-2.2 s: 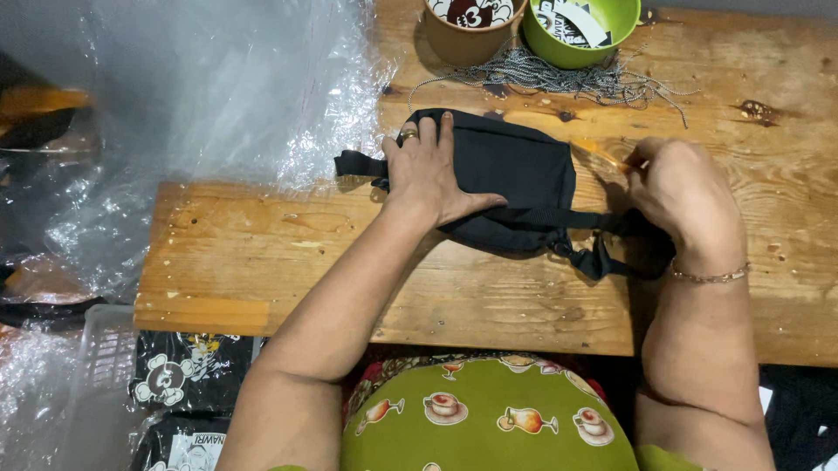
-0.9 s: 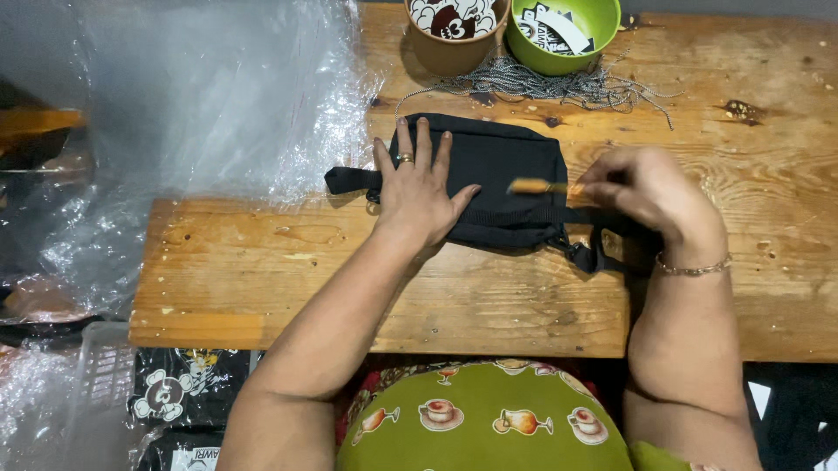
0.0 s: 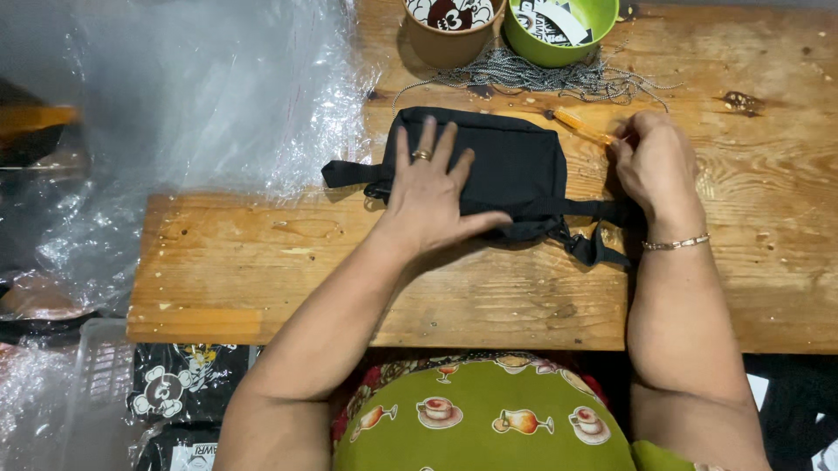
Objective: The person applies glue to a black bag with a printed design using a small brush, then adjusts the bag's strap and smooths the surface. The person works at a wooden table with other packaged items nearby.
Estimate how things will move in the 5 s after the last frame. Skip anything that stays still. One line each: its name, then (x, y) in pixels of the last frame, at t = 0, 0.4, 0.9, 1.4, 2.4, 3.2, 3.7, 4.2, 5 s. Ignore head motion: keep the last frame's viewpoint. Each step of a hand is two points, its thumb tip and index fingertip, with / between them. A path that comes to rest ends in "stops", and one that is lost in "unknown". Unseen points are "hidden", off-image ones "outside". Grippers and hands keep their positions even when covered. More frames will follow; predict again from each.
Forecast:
black shoulder bag with Shanks print: (477, 174) (475, 173) (486, 144) (510, 214) (473, 232) (477, 240) (477, 239) (474, 236) (470, 234)
small orange brush: (608, 140) (577, 126) (575, 134) stops
left hand: (511, 217)/(473, 151) (493, 241)/(490, 179) (509, 188)/(478, 140) (472, 161)/(453, 135) (434, 168)/(443, 153) (517, 185)/(510, 119) (508, 124)/(524, 106) (517, 133)/(512, 145) (501, 98)/(508, 98)
right hand: (622, 141)/(620, 142) (544, 160)/(573, 126) (545, 178)/(535, 161) (566, 160)/(567, 134) (635, 140)/(659, 104) (580, 151)/(579, 119) (554, 164)/(563, 168) (526, 120)/(525, 103) (516, 150)/(524, 117)

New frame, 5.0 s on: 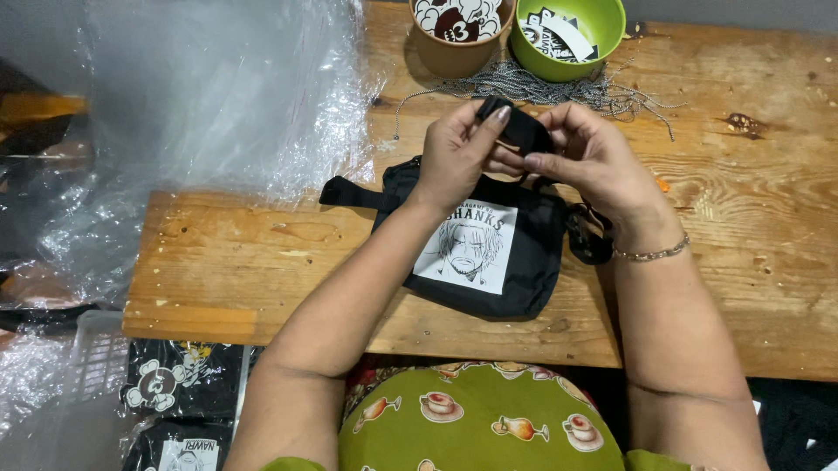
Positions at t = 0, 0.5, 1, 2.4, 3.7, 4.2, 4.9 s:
black shoulder bag with Shanks print: (469, 243) (484, 270) (489, 272) (491, 236) (491, 243) (486, 244) (481, 233)
left hand: (505, 112)/(512, 111) (444, 103)/(449, 109) (467, 103)/(477, 109) (436, 76)/(463, 87) (433, 75)/(418, 88) (400, 72)/(391, 78) (404, 62)/(402, 64)
right hand: (517, 163)/(528, 131) (518, 194)/(521, 179) (530, 196)/(520, 171) (511, 193)/(508, 169) (510, 174)/(511, 138) (593, 218)/(576, 227) (572, 160)/(569, 131)

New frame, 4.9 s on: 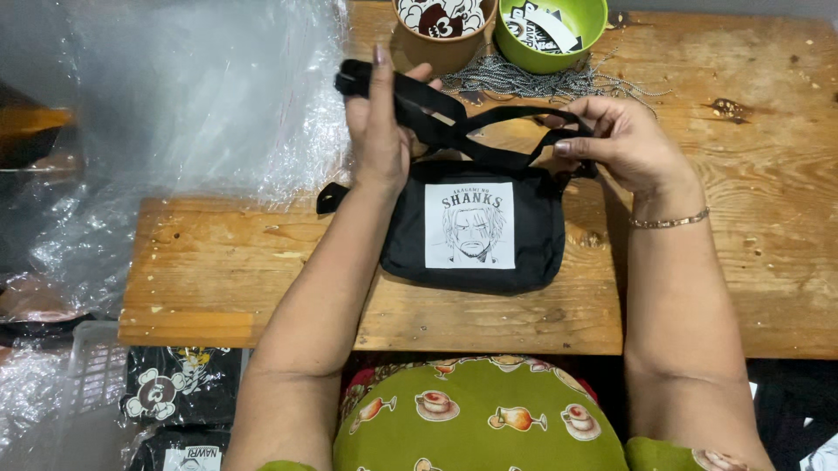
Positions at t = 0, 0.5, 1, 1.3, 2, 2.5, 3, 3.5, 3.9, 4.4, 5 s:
black shoulder bag with Shanks print: (471, 226) (460, 249) (453, 225) (454, 225) (457, 236) (454, 246) (449, 251) (451, 253) (454, 246) stops
left hand: (385, 59)/(385, 62) (548, 212)/(520, 99) (485, 146)/(488, 121) (462, 136)/(472, 109) (489, 155)/(483, 157) (513, 194)/(512, 158) (535, 229)/(516, 227) (541, 218)/(520, 199) (527, 183)/(530, 182) (524, 174)/(508, 170) (497, 191)/(527, 152)
right hand: (559, 151)/(554, 122) (534, 158)/(512, 129) (530, 175)/(526, 148) (537, 133)/(538, 129) (539, 131)/(539, 106) (532, 141)/(532, 118) (517, 152)/(524, 131) (511, 144)/(523, 115) (515, 136)/(514, 121) (534, 177)/(522, 117) (534, 187)/(521, 158)

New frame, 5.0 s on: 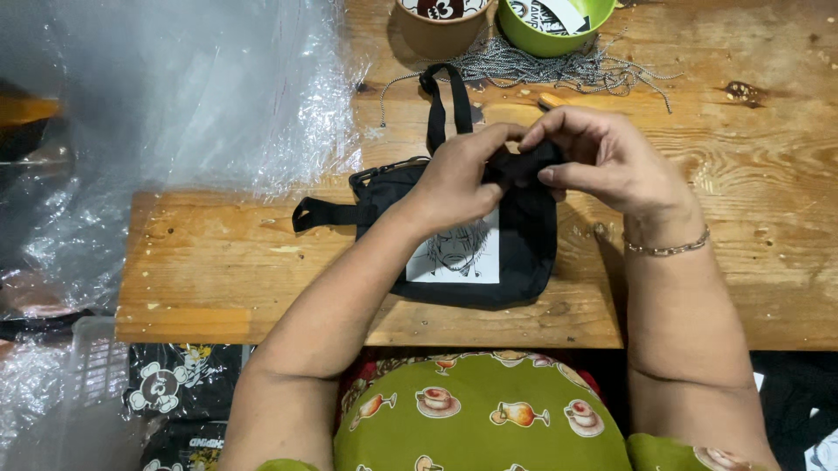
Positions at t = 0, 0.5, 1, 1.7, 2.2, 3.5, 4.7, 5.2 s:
black shoulder bag with Shanks print: (458, 238) (522, 221) (519, 222) (522, 221) (523, 221) (533, 225) stops
left hand: (500, 181)/(530, 140) (438, 64)/(423, 80) (500, 128)/(492, 120) (523, 152)/(508, 152) (455, 117)/(480, 109) (493, 133)/(477, 149) (551, 109)/(532, 121) (520, 68)/(518, 98)
right hand: (538, 177)/(525, 147) (603, 174)/(594, 164) (552, 144)/(535, 123) (579, 201)/(571, 107) (688, 112)/(668, 142) (752, 29)/(702, 59) (576, 99)/(569, 128) (527, 142)/(513, 132)

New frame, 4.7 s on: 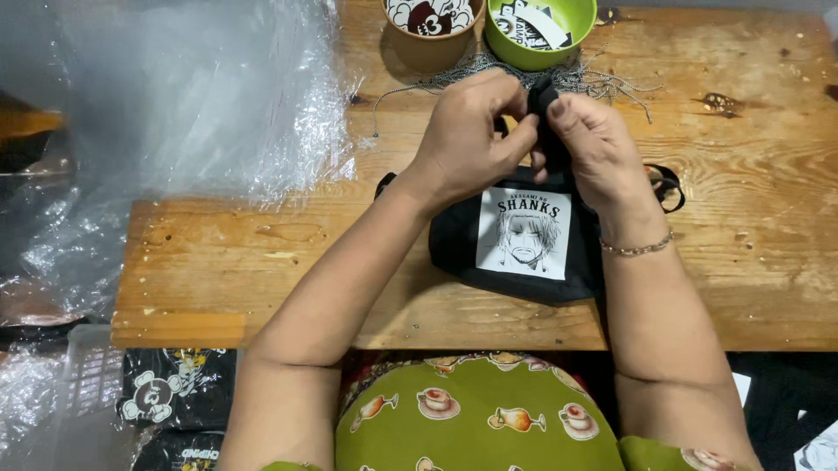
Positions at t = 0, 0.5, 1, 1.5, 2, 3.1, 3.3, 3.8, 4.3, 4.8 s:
black shoulder bag with Shanks print: (521, 235) (522, 230) (469, 248) (469, 248) (469, 250) (468, 246) (477, 247) (489, 247) (478, 249) (477, 245)
left hand: (529, 117)/(511, 129) (500, 80)/(500, 108) (319, 15)/(338, 32) (365, 30)/(384, 42) (385, 73)/(401, 75) (454, 75)/(454, 84) (445, 84)/(442, 77) (434, 117)/(435, 81) (443, 124)/(437, 111) (452, 124)/(456, 117)
right hand: (553, 108)/(548, 135) (509, 149)/(496, 140) (523, 228)/(522, 226) (529, 204)/(552, 211) (556, 170)/(553, 186) (548, 190)/(530, 135) (547, 193)/(538, 181) (550, 159)/(545, 168) (556, 167)/(536, 148) (551, 154)/(549, 154)

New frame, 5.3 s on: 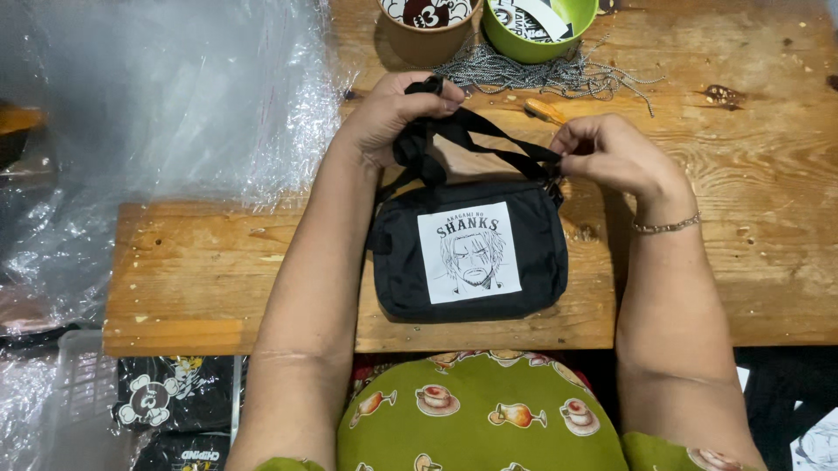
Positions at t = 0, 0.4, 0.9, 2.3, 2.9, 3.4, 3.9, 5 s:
left hand: (453, 110)/(460, 95) (477, 106)/(474, 96) (422, 45)/(419, 65) (491, 155)/(489, 144) (469, 141)/(460, 115) (449, 122)/(446, 103) (458, 130)/(454, 101) (463, 157)/(474, 138)
right hand: (563, 167)/(549, 161) (536, 174)/(525, 125) (540, 170)/(525, 158) (611, 124)/(603, 113) (555, 168)/(553, 147) (563, 134)/(548, 132) (552, 176)/(534, 129) (619, 97)/(603, 84)

